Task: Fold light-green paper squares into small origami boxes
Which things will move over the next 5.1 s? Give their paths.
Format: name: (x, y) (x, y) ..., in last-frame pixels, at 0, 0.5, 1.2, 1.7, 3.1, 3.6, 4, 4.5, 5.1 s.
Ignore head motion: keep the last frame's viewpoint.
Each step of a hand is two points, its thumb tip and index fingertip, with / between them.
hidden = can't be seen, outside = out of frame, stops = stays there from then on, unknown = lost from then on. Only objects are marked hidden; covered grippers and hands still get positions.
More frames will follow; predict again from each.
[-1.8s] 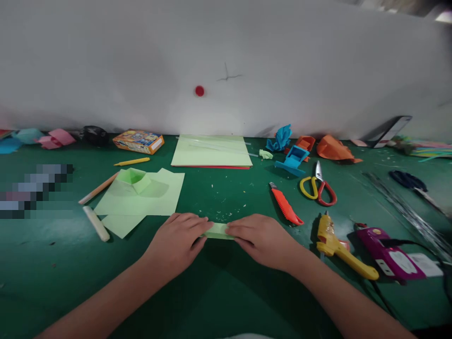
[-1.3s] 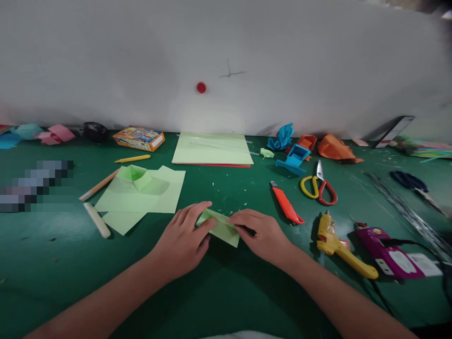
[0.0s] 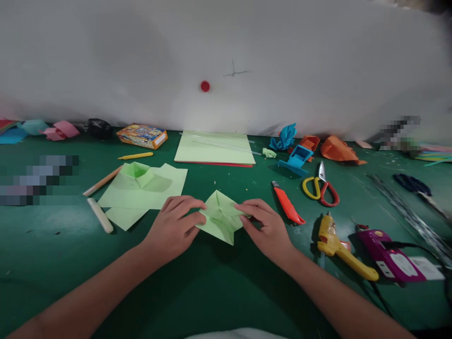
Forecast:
left hand: (194, 217)/(201, 225) (212, 241)/(222, 234) (215, 244)/(219, 232) (208, 236)/(223, 229) (206, 230)/(212, 229) (207, 226)/(213, 223) (205, 221)/(210, 220) (204, 221)/(211, 222) (212, 235)/(221, 234)
right hand: (244, 216)/(233, 208) (243, 222)/(226, 218) (237, 242)/(225, 222) (236, 243)/(222, 224) (232, 232)/(223, 227) (236, 232)/(230, 229) (241, 226)/(232, 218) (241, 220)/(231, 217) (239, 228)/(229, 225)

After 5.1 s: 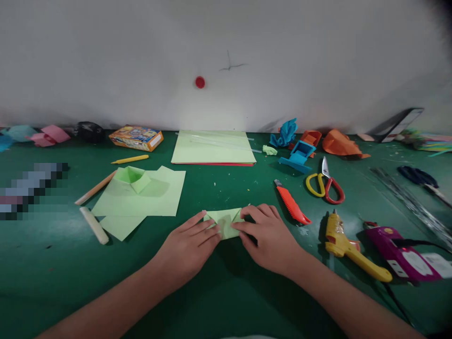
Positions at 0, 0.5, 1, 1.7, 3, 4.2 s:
left hand: (214, 242)/(225, 239) (207, 242)/(221, 235) (204, 250)/(221, 234) (222, 256)/(222, 232) (214, 261)/(223, 235) (205, 227)/(209, 215)
right hand: (243, 232)/(232, 228) (242, 231)/(233, 227) (248, 235)/(232, 225) (244, 244)/(230, 223) stops

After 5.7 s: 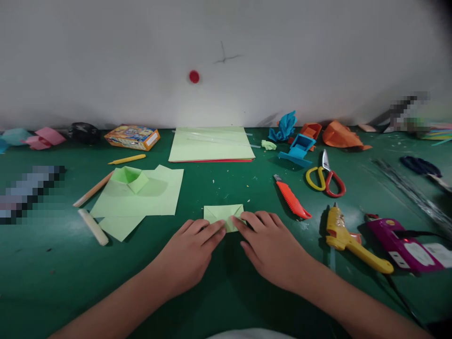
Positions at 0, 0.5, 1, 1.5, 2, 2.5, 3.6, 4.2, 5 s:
left hand: (208, 244)/(226, 232) (211, 246)/(226, 232) (208, 244)/(226, 233) (204, 235)/(225, 233) (207, 232)/(224, 230) (207, 235)/(223, 229) (206, 256)/(223, 228) (206, 258)/(221, 232) (205, 225)/(206, 208)
right hand: (246, 240)/(232, 220) (244, 238)/(230, 220) (236, 244)/(224, 231) (238, 246)/(227, 232) (241, 250)/(228, 232) (241, 251)/(229, 232) (252, 226)/(247, 231) (246, 253)/(226, 240) (248, 254)/(228, 241)

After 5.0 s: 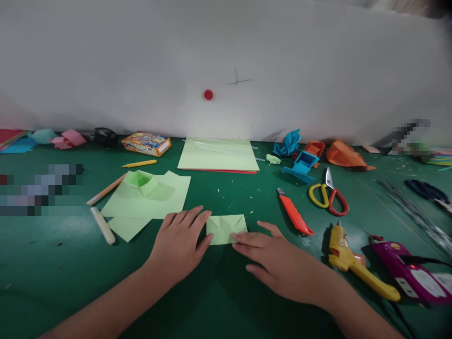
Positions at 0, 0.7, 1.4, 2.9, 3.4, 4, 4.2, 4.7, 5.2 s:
folded light-green paper square: (227, 229) (227, 232) (224, 240) (228, 244) (226, 242) (227, 245) (229, 241) stops
left hand: (209, 232)/(211, 216) (209, 233)/(216, 226) (213, 234)/(221, 234) (208, 265)/(224, 245) (209, 245)/(222, 236) (206, 239)/(217, 219) (204, 240)/(219, 230) (210, 247)/(214, 250) (209, 250)/(226, 245)
right hand: (250, 266)/(230, 251) (236, 232)/(226, 216) (235, 237)/(224, 236) (254, 269)/(239, 244) (240, 245)/(227, 238) (240, 239)/(229, 229) (241, 235)/(231, 226) (248, 231)/(238, 226) (235, 232)/(233, 228)

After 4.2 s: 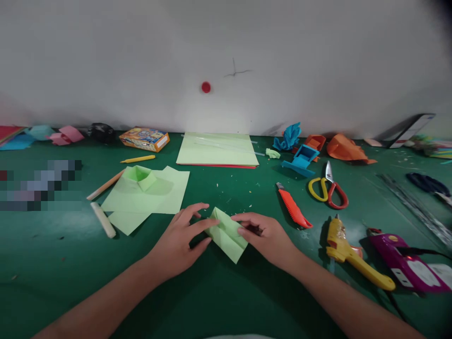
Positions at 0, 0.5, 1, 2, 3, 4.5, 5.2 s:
folded light-green paper square: (227, 234) (227, 233) (227, 233) (228, 239) (220, 225) stops
left hand: (202, 234)/(217, 224) (207, 241)/(212, 244) (206, 243)/(224, 239) (213, 250)/(215, 247) (183, 222)/(195, 229) (205, 243)/(216, 240) (201, 228)/(210, 217)
right hand: (239, 229)/(229, 221) (246, 225)/(236, 220) (233, 226)/(231, 223) (255, 215)/(252, 216) (257, 213)/(256, 214) (234, 242)/(226, 237) (234, 220)/(233, 223)

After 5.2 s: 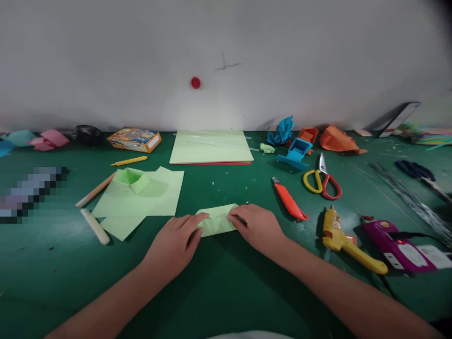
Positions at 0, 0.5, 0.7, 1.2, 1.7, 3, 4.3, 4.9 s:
folded light-green paper square: (218, 220) (218, 220) (218, 221) (217, 218) (214, 222) (223, 241) (218, 261) (215, 265)
left hand: (199, 228)/(207, 216) (206, 239)/(220, 233) (205, 243)/(220, 234) (207, 270)/(222, 239) (190, 238)/(197, 237) (201, 242)/(208, 224) (201, 247)/(211, 249) (180, 277)/(196, 248)
right hand: (231, 217)/(231, 220) (232, 218)/(231, 219) (232, 218)/(230, 219) (219, 291)/(207, 238) (242, 258)/(227, 235) (243, 228)/(232, 222) (239, 252)/(222, 255) (254, 264)/(226, 257)

